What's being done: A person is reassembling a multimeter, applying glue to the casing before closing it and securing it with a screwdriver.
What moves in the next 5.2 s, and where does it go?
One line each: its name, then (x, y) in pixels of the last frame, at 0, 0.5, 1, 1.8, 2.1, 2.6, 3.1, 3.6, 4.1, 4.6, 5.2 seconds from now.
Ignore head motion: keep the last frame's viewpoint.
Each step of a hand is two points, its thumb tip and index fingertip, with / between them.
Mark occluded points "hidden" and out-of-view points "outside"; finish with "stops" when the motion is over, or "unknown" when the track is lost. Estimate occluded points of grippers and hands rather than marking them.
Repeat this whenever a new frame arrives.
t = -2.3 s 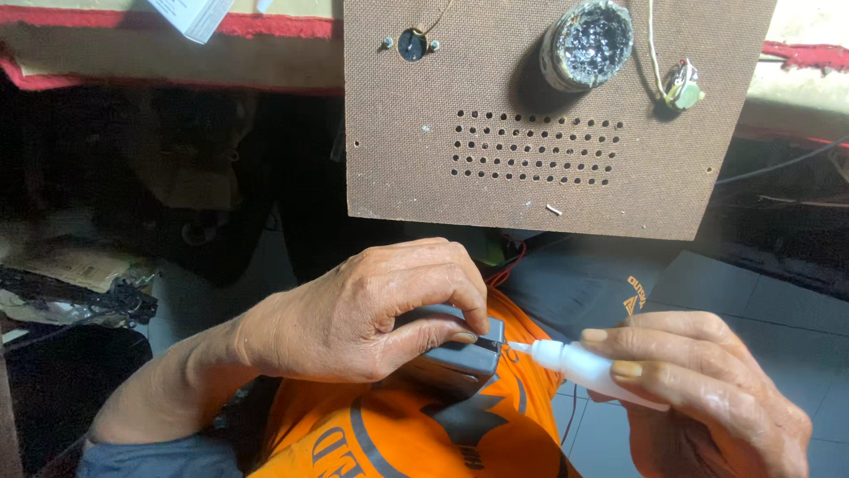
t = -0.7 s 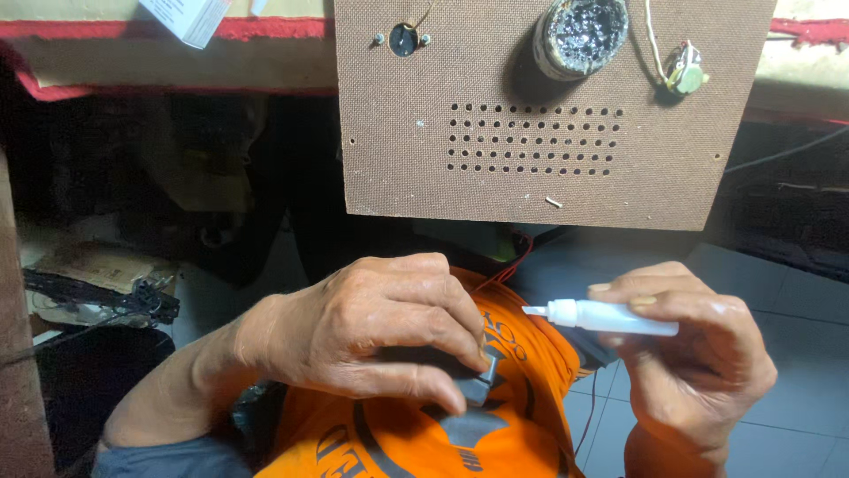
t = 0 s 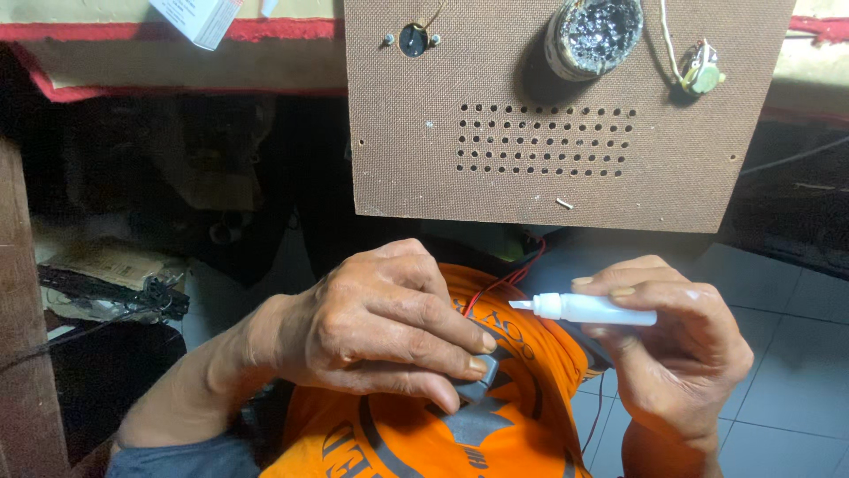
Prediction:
white glue bottle: (592, 309) (728, 298) outside outside outside outside outside outside outside outside outside
dark grey analog multimeter: (467, 372) (449, 383) (440, 361) (414, 353) (414, 352) (417, 350) (428, 342) (477, 292) (456, 313) (431, 344) (425, 328)
left hand: (454, 409)/(480, 371) (442, 425)/(461, 387) (420, 421)/(428, 391) (406, 389)/(402, 346) (402, 380)/(403, 332) (402, 376)/(401, 324) (419, 375)/(410, 326) (453, 327)/(441, 279) (444, 356)/(427, 295) (420, 390)/(413, 326) (415, 369)/(402, 299)
right hand: (588, 320)/(624, 302) (716, 324)/(770, 269) outside outside outside outside (634, 314)/(667, 239) (765, 173)/(788, 157) outside outside outside

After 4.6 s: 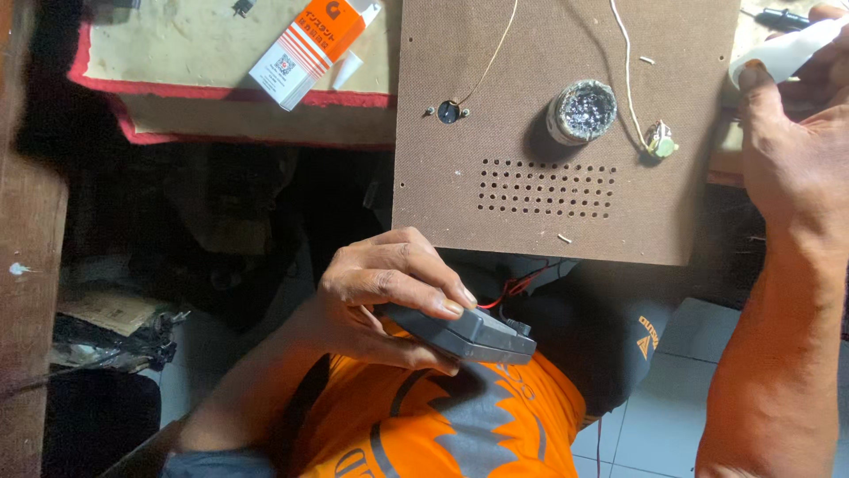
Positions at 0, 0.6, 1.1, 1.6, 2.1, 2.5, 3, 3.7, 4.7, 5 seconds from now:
white glue bottle: (783, 54) (787, 54) outside outside outside stops
dark grey analog multimeter: (464, 332) (459, 320) (444, 334) (437, 339) (415, 340) (449, 368) (446, 303) (430, 312) (423, 325) (422, 324)
dark grey multimeter back cover: hidden hidden hidden hidden hidden (435, 375) (427, 304) (413, 314) (406, 327) (406, 327)
left hand: (453, 374)/(453, 314) (449, 356)/(443, 294) (420, 365)/(418, 303) (411, 370)/(410, 310) (391, 362)/(397, 306) (404, 386)/(424, 331) (435, 360)/(425, 294) (420, 338)/(415, 295) (427, 350)/(412, 299) (422, 352)/(413, 295)
right hand: (753, 67)/(802, 15) (758, 58)/(791, 33) outside outside (688, 249)/(711, 168) (440, 442)/(439, 313) (410, 388)/(478, 275) (398, 409)/(458, 284) (396, 431)/(423, 301) (395, 432)/(417, 304)

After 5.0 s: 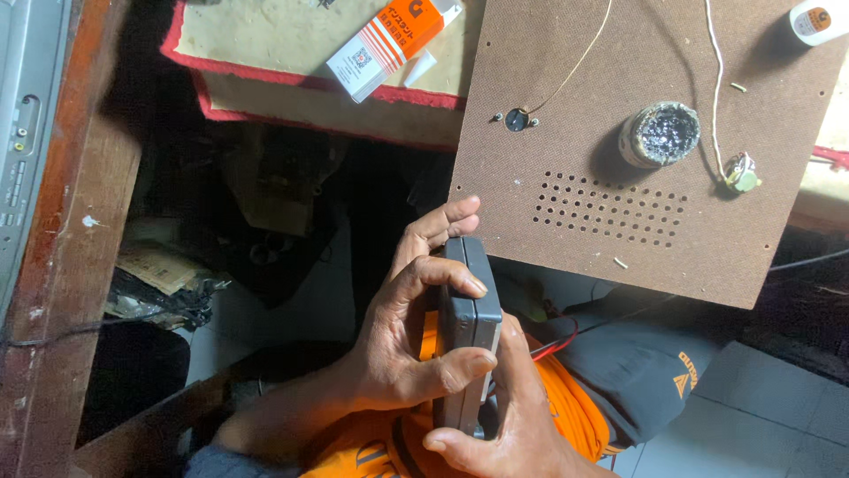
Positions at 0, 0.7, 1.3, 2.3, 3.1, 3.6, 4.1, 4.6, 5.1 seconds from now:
dark grey analog multimeter: (475, 329) (467, 318) (441, 323) (523, 321) (472, 244) (481, 246) (424, 250) (457, 275) (463, 282)
dark grey multimeter back cover: (458, 329) (442, 318) hidden (491, 327) (439, 240) (484, 243) (424, 250) (457, 275) (463, 282)
left hand: (480, 358)/(475, 299) (433, 389)/(457, 253) (380, 339)/(443, 231) (524, 412)/(515, 281) (468, 267)/(402, 162) (362, 188)/(432, 157) (337, 185)/(485, 155) (373, 188)/(530, 177) (373, 196)/(537, 187)
right hand: (435, 433)/(463, 307) (408, 440)/(508, 304) (466, 445)/(510, 323) (546, 405)/(536, 283) (459, 360)/(483, 308) (561, 348)/(522, 312) (703, 335)/(730, 301) outside outside

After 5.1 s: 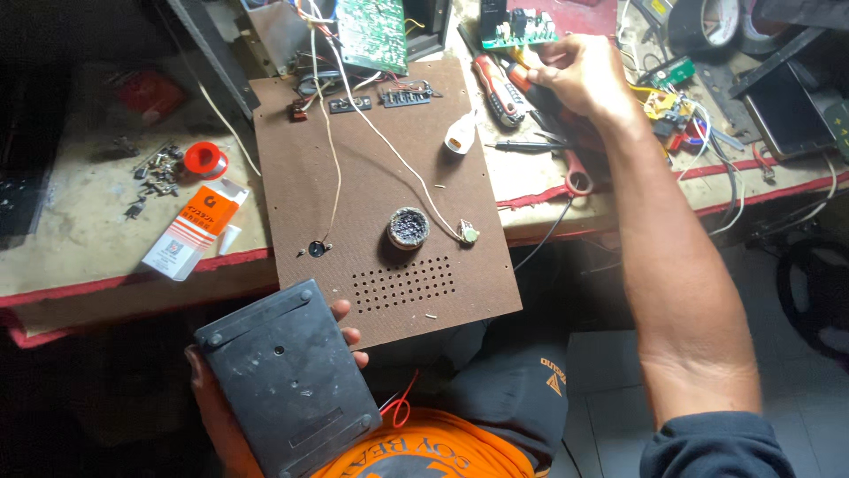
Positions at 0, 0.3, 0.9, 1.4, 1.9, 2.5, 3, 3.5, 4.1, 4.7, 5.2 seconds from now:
dark grey analog multimeter: (288, 378) (283, 384) (289, 376) (296, 374) (291, 373) (301, 378) (298, 391) (284, 414) (276, 473) (292, 458) (293, 440)
dark grey multimeter back cover: (288, 378) (284, 384) (289, 376) (300, 372) (296, 370) (310, 376) (307, 389) (299, 416) (298, 473) (310, 466) (303, 441)
yellow and white screwdriver: (533, 60) (546, 65) (655, 26) (413, 368) (317, 379) (359, 371) (408, 389) (453, 415) (454, 452) (497, 453) (456, 433)
left hand: (187, 345)/(320, 289) (180, 343)/(314, 286) (187, 343)/(313, 292) (198, 338)/(323, 292) (194, 350)/(321, 298) (222, 370)/(297, 294) (214, 382)/(317, 309) (240, 427)/(281, 323) outside/(284, 391) outside/(301, 379) (219, 460)/(300, 331)
right hand: (525, 74)/(542, 56) (535, 67)/(548, 70) (648, 85)/(643, 77) (475, 367)/(454, 327) (331, 377)/(320, 386) (367, 380)/(389, 348) (445, 405)/(423, 374) (464, 460)/(460, 411) (504, 454)/(471, 439) (496, 458)/(534, 464) (438, 427)/(452, 392)

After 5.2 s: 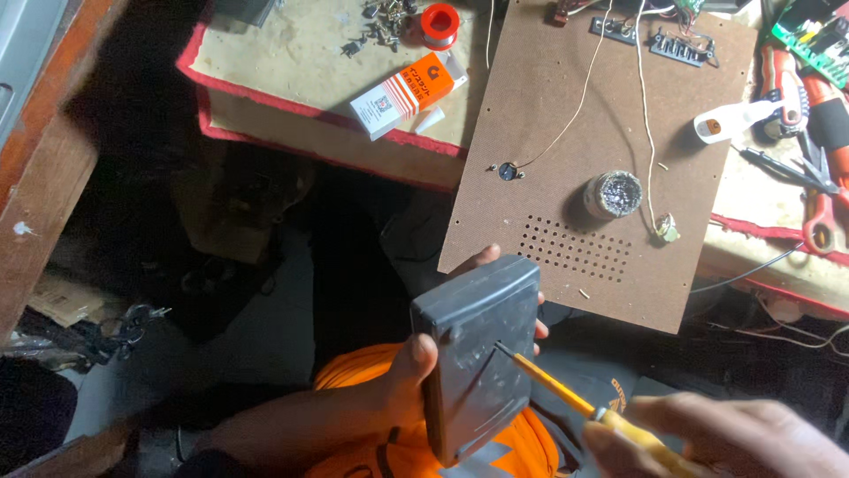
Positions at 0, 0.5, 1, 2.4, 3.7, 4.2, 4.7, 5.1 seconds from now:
dark grey analog multimeter: (474, 356) (476, 328) (486, 317) (493, 318) (497, 319) (490, 317) (492, 320) (499, 323)
dark grey multimeter back cover: (484, 362) (482, 333) (495, 319) (505, 317) (513, 316) (508, 314) (520, 321) (531, 324)
yellow and white screwdriver: (617, 432) (637, 350) (665, 302) (656, 328) (650, 353) (672, 360) outside outside
left hand: (423, 342)/(492, 252) (417, 260)/(495, 218) (424, 243)/(505, 205) (435, 248)/(507, 214) (438, 249)/(511, 217) (429, 245)/(509, 215) (429, 252)/(512, 225) (441, 255)/(518, 226)
right hand: (594, 415)/(629, 392) (681, 386)/(744, 321) (664, 336)/(736, 268) (548, 296)/(617, 229) (562, 317)/(650, 249) (588, 318)/(701, 264) outside (833, 173)/outside

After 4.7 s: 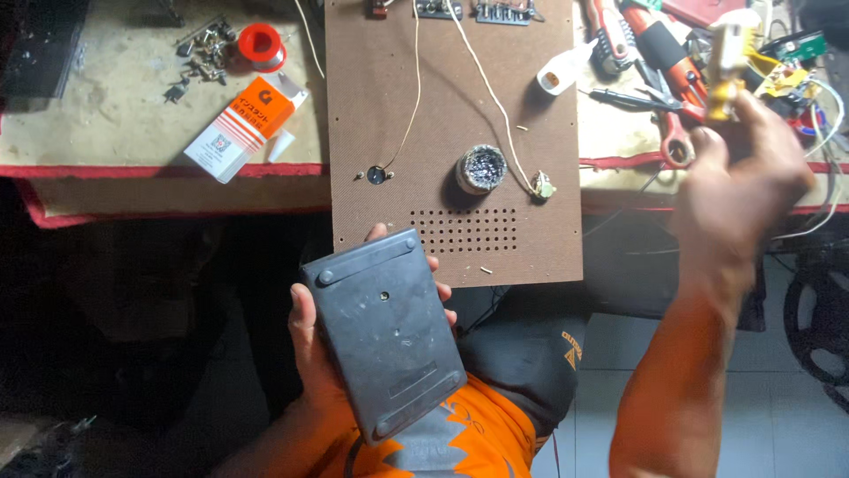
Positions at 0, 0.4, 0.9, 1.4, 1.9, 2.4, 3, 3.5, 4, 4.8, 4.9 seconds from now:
dark grey analog multimeter: (385, 333) (397, 332) (383, 322) (347, 302) (369, 330) (381, 350) (380, 353) (376, 354) (379, 365) (388, 353) (382, 347)
dark grey multimeter back cover: (389, 333) (399, 333) (371, 323) (379, 328) (476, 256) (568, 174) (536, 164) (542, 169) (529, 163) stops
yellow and white screwdriver: (723, 73) (677, 55) (632, 73) (632, 73) (632, 73) (632, 73) (632, 73) hidden hidden hidden hidden
left hand: (295, 287)/(383, 231) (314, 284)/(393, 229) (309, 300)/(369, 226) (288, 309)/(345, 223) (275, 304)/(354, 230) (295, 304)/(385, 255) (292, 289)/(375, 251) (285, 290)/(372, 245) (297, 292)/(384, 257) (298, 357)/(330, 259) (307, 364)/(333, 261)
right hand: (703, 134)/(732, 88) (672, 94)/(686, 75) (370, 441)/(435, 291) (382, 396)/(438, 291) (579, 281)/(642, 221) (603, 206)/(660, 165) (580, 201)/(645, 156) (579, 205)/(654, 169) unknown

